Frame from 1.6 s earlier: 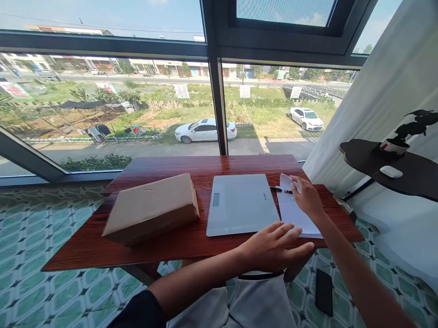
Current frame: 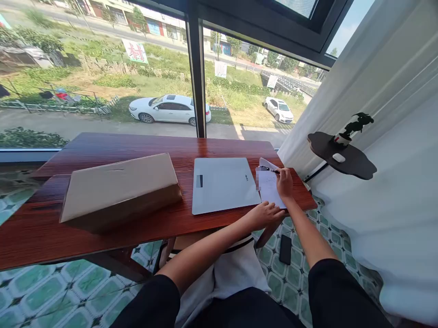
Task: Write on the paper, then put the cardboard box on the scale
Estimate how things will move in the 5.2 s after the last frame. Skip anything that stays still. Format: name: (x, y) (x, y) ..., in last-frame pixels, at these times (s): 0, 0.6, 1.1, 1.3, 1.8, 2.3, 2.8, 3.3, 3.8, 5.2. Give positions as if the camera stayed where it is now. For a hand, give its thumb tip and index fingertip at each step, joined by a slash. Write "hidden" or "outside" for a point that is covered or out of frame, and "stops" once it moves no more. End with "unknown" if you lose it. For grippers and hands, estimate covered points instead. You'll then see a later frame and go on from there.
black and silver pen: (274, 170) (288, 185) (283, 176) (285, 180) (283, 179) (282, 178) (282, 178) (284, 177) (283, 178) (296, 181)
right hand: (278, 173)/(276, 170) (278, 173)/(278, 177) (267, 173)/(270, 179) (269, 175)/(272, 183) (267, 175)/(272, 183) (266, 176)/(271, 183) (267, 176)/(271, 184) (268, 176)/(272, 183) (268, 176)/(272, 183) (283, 168)/(283, 173)

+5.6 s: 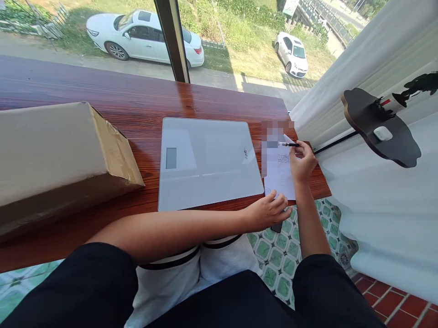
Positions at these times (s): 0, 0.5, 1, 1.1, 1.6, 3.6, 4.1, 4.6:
black and silver pen: (287, 144) (287, 140) (275, 149) stops
brown cardboard box: (63, 164) (63, 164) (63, 164) (63, 164) (63, 164) outside outside (129, 138)
left hand: (278, 215)/(290, 208) (278, 214)/(290, 207) (278, 215)/(291, 209) (279, 219)/(293, 216) (225, 236)/(237, 225) outside outside (18, 166)/(51, 134)
right hand: (292, 148)/(296, 141) (300, 143)/(297, 143) (287, 149)/(284, 149) (289, 149)/(287, 148) (292, 150)/(293, 147) (77, 169)/(99, 150) (97, 158)/(123, 136) (215, 141)/(205, 131)

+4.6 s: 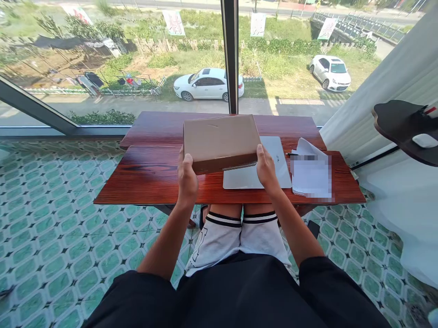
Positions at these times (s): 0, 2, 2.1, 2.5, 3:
brown cardboard box: (221, 143) (263, 149) stops
left hand: (189, 152)/(193, 142) (225, 152)/(226, 139) (219, 155)/(218, 141) (205, 173)/(201, 157) (208, 172)/(205, 159)

